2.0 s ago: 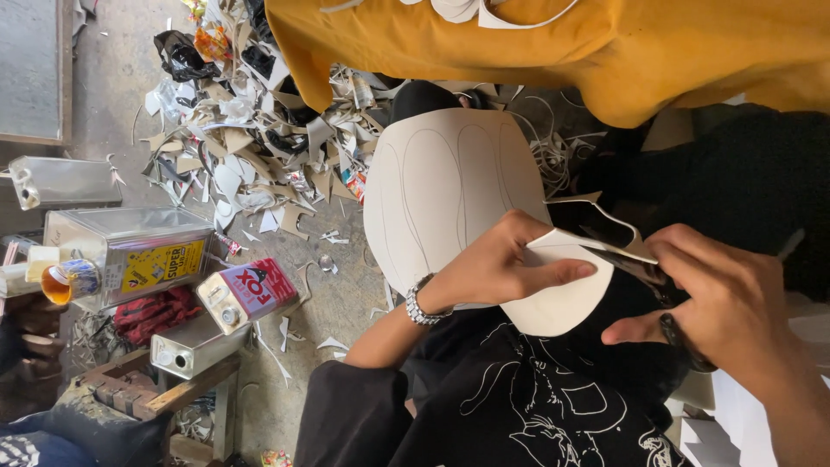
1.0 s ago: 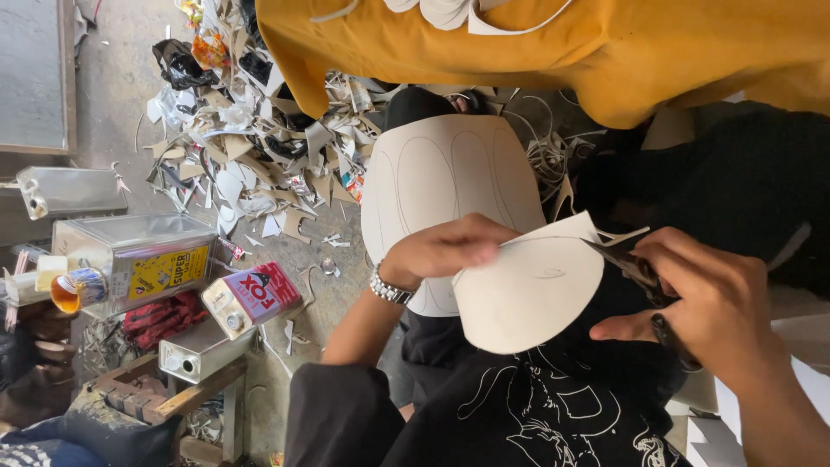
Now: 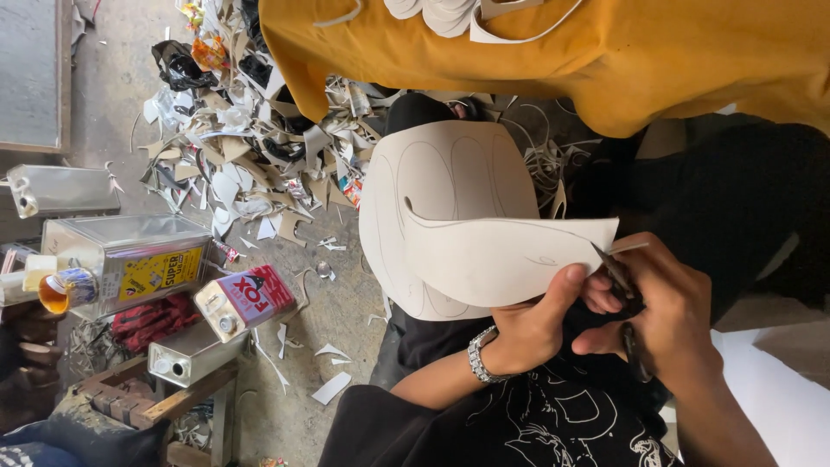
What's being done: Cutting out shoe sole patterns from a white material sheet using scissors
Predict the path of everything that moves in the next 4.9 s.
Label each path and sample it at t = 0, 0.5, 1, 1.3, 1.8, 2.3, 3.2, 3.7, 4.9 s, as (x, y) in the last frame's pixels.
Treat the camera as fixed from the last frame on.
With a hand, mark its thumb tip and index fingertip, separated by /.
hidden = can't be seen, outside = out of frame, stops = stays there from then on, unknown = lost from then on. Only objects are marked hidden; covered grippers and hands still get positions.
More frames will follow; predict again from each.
white sole-shaped cutout: (506, 259) (509, 244) (514, 249) (513, 257) (505, 252) (504, 240) (501, 230) (480, 223) (500, 214)
left hand: (581, 269)/(596, 274) (571, 250)/(577, 258) (573, 256)/(579, 263) (578, 265)/(581, 272) (575, 264)/(577, 258) (580, 280)/(579, 263) (553, 267)/(550, 250) (555, 269)/(557, 248) (542, 256)/(537, 249)
right hand: (559, 344)/(595, 268) (570, 353)/(580, 255) (556, 338)/(589, 254) (564, 346)/(589, 262) (562, 352)/(588, 264) (571, 345)/(604, 258) (569, 330)/(609, 283) (567, 325)/(607, 278) (566, 330)/(615, 282)

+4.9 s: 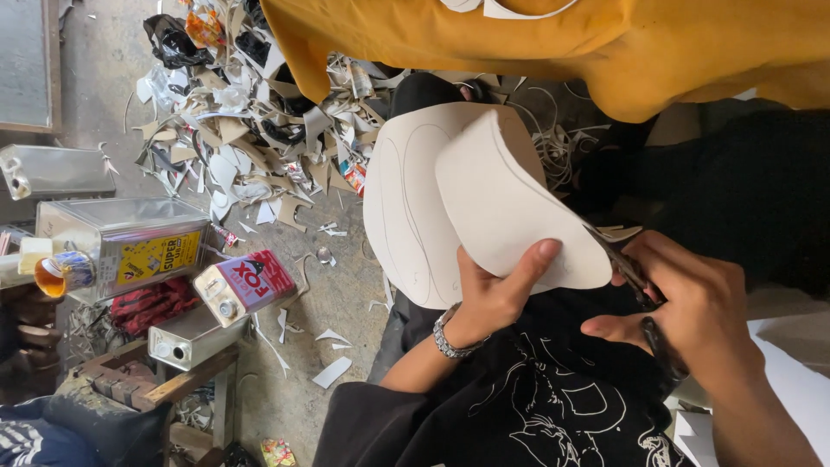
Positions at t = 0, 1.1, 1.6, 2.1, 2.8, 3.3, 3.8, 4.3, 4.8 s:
black-handled scissors: (647, 298) (649, 292) (656, 296) (644, 302) (636, 306) (631, 305) (625, 306) stops
white sole-shaped cutout: (508, 208) (519, 197) (533, 195) (524, 207) (526, 215) (530, 214) (541, 219) (559, 212) (563, 232)
left hand: (552, 251)/(546, 244) (567, 266)/(556, 231) (569, 276)/(562, 235) (550, 245)/(535, 274) (555, 255)/(536, 280) (565, 258)/(552, 275) (573, 263)/(549, 287) (545, 228)/(544, 207) (560, 238)/(561, 231)
right hand: (574, 326)/(624, 278) (578, 333)/(638, 282) (586, 321)/(648, 292) (574, 333)/(634, 292) (570, 330)/(632, 302) (562, 332)/(617, 295) (561, 340)/(603, 282) (555, 339)/(613, 291) (559, 344)/(601, 288)

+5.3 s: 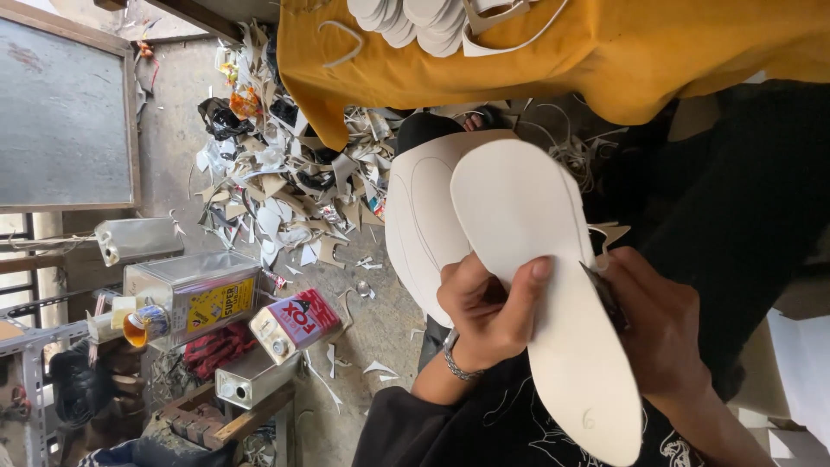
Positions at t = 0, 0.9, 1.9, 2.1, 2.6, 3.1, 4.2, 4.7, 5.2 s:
black-handled scissors: (610, 304) (612, 302) (617, 297) (617, 295) (626, 298) (626, 294) (636, 291) (636, 279) (573, 167)
white sole-shaped cutout: (555, 288) (558, 280) (564, 272) (568, 274) (570, 281) (571, 296) (575, 302) (573, 295) (483, 147)
left hand: (539, 265)/(533, 274) (557, 260)/(548, 262) (570, 276)/(562, 256) (570, 278)/(563, 260) (565, 225)/(554, 196) (566, 243)/(549, 233) (576, 259)/(552, 247) (572, 253)/(556, 223) (460, 114)/(461, 115)
right hand: (580, 300)/(589, 286) (589, 288)/(594, 291) (547, 321)/(602, 277) (542, 323)/(601, 274) (558, 317)/(611, 262) (555, 309)/(616, 271) (561, 324)/(621, 264) (571, 313)/(618, 266) (543, 190)/(558, 187)

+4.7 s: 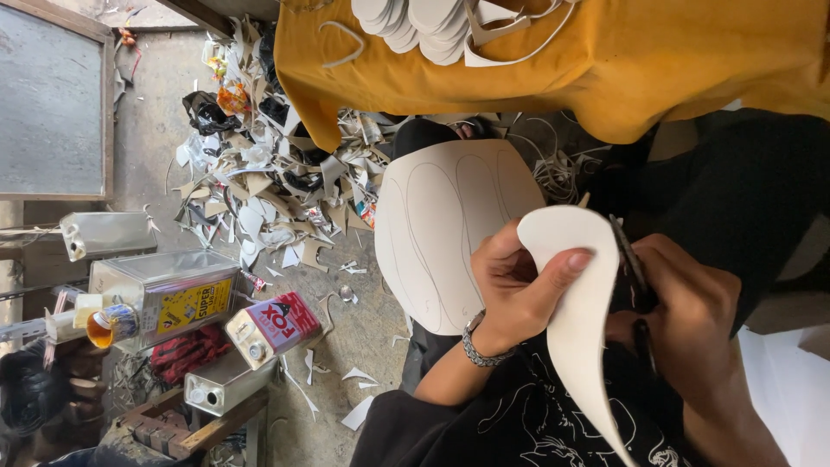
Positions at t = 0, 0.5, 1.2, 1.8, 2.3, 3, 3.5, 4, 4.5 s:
black-handled scissors: (638, 288) (578, 178) (636, 116) (622, 116) (620, 113) (607, 121) (614, 122) (557, 199) (629, 170)
white sole-shaped cutout: (577, 301) (494, 153) outside outside outside outside outside outside outside
white sheet with traced sole outlines: (450, 227) (450, 227) (450, 227) (450, 227) (450, 227) (450, 227) (450, 227) (471, 242) (480, 241)
left hand: (582, 259)/(568, 230) (479, 118)/(480, 119) outside outside outside outside outside (490, 326)/(517, 324) (515, 310)/(501, 272)
right hand: (575, 319)/(621, 275) (549, 198)/(562, 197) (603, 118)/(605, 120) (595, 120)/(598, 120) (591, 121)/(595, 122) (581, 127)/(587, 128) (589, 128)/(594, 128) (521, 184)/(529, 197) (590, 183)/(600, 178)

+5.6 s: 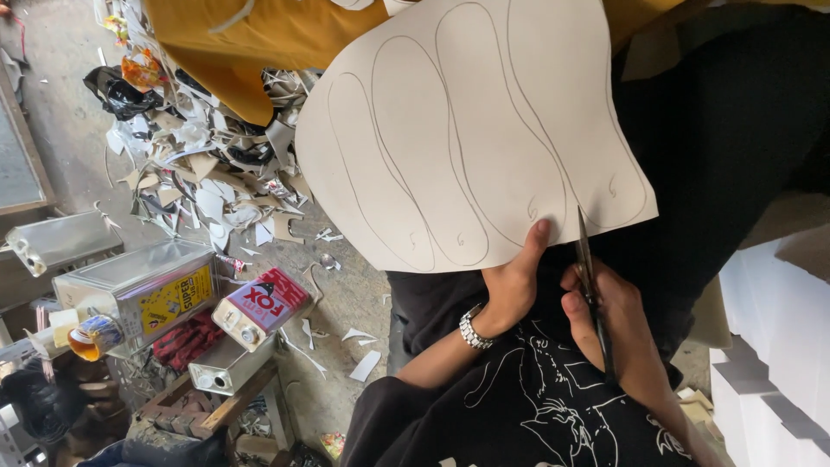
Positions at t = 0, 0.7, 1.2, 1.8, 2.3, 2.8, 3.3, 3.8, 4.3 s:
black-handled scissors: (589, 285) (597, 278) (600, 275) (603, 299) (606, 273) (598, 272) (596, 272) (599, 267) (606, 262)
white sheet with traced sole outlines: (477, 136) (483, 143) (486, 145) (479, 138) (488, 138) (482, 139) (481, 142) (483, 142) (491, 146)
left hand: (543, 230)/(539, 218) (553, 239)/(555, 239) (559, 241)/(567, 258) (549, 228)/(557, 250) (555, 234)/(560, 256) (545, 232)/(554, 272) (546, 235)/(558, 277) (549, 235)/(554, 280) (562, 246)/(565, 265)
right hand: (562, 291)/(564, 291) (560, 279)/(568, 272) (563, 288)/(576, 268) (585, 306)/(586, 305) (586, 272)/(586, 295) (571, 275)/(574, 284) (574, 281)/(569, 272) (554, 276)/(582, 286) (568, 266)/(591, 282)

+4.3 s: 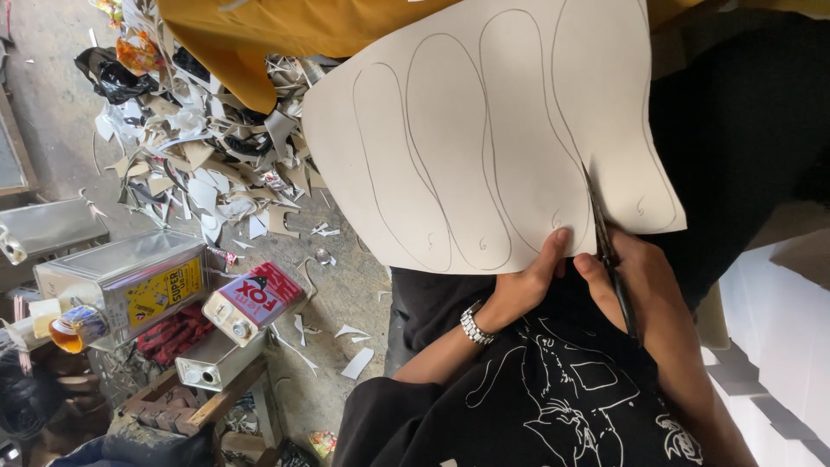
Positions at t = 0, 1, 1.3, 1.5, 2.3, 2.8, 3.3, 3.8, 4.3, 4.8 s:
black-handled scissors: (608, 254) (603, 241) (604, 241) (603, 236) (601, 227) (592, 217) (586, 192) (589, 183) (585, 190) (581, 196)
white sheet with traced sole outlines: (495, 137) (493, 138) (490, 138) (492, 142) (490, 149) (488, 149) (479, 150) (483, 143) (477, 152) (485, 144)
left hand: (564, 238)/(566, 258) (563, 238)/(565, 258) (562, 238)/(563, 265) (563, 242)/(563, 269) (562, 248)/(560, 283) (557, 246)/(548, 305) (562, 241)/(561, 271) (561, 231)/(567, 239) (556, 236)/(563, 256) (555, 243)/(565, 286)
right hand: (571, 257)/(592, 275) (572, 250)/(589, 252) (570, 250)/(597, 269) (568, 249)/(591, 255) (562, 237)/(597, 254) (549, 219)/(588, 240) (548, 196)/(576, 222) (558, 181)/(579, 214) (554, 188)/(572, 216) (550, 192)/(570, 225)

